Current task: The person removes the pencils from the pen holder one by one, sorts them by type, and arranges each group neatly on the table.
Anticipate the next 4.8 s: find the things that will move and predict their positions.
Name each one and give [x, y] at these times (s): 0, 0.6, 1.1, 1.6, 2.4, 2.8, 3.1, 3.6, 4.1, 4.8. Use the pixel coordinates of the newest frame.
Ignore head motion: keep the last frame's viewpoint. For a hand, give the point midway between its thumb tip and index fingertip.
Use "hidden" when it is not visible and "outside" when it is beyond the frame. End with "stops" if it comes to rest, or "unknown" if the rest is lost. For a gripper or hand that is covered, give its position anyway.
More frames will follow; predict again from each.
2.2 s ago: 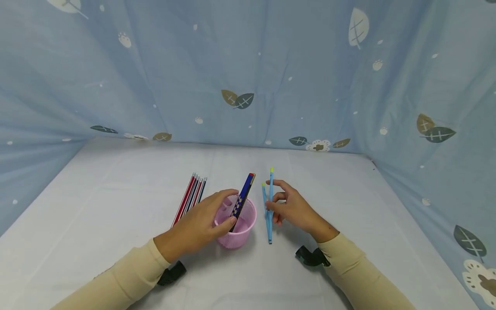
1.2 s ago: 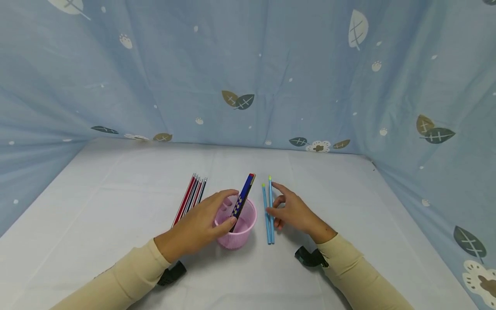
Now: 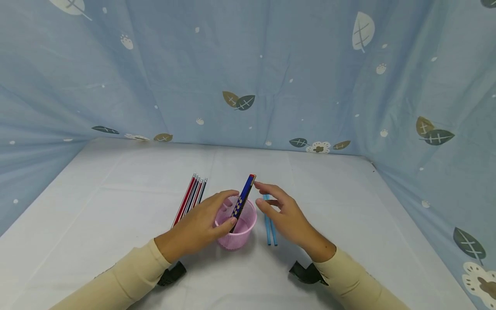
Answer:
black pencil with gold end: [243, 205] [245, 206] [255, 214] [256, 213] [272, 196] [281, 182] [293, 175] [288, 180] [284, 201] [284, 214]
right hand: [253, 193] [246, 205] [247, 212] [250, 217] [271, 196] [278, 187] [288, 177] [283, 178] [276, 193] [275, 195]

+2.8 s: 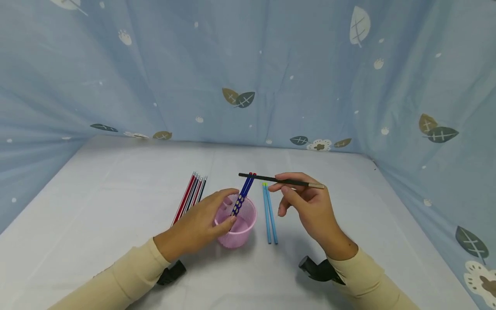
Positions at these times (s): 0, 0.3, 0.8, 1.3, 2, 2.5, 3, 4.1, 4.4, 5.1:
black pencil with gold end: [281, 181] [293, 173] [286, 178] [282, 200] [283, 213] [283, 214] [274, 214] stops
right hand: [278, 186] [288, 175] [283, 176] [276, 191] [276, 194] [276, 193] [275, 195] [260, 197] [255, 198] [247, 202]

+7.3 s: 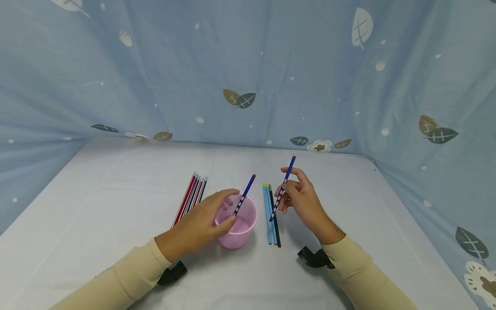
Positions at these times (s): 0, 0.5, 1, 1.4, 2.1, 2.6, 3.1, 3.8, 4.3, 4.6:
dark blue notched pencil: [282, 190] [280, 202] [280, 207] [278, 209] [278, 221] stops
right hand: [282, 176] [276, 187] [276, 192] [273, 196] [269, 193] [262, 199] [257, 204] [254, 207] stops

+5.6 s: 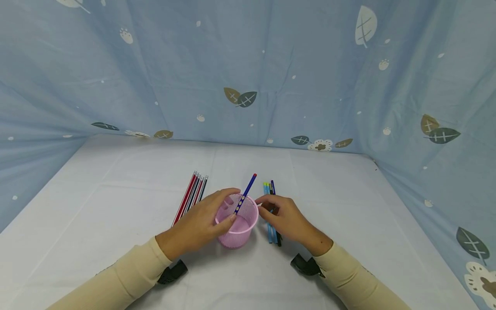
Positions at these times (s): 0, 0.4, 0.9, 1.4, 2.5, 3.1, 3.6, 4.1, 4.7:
dark blue notched pencil: [242, 201] [242, 201] [242, 201] [242, 201] [249, 206] [273, 195] [295, 186] [286, 198] [285, 209]
right hand: [252, 209] [253, 208] [251, 211] [259, 207] [249, 202] [277, 186] [301, 170] [285, 175] [280, 192]

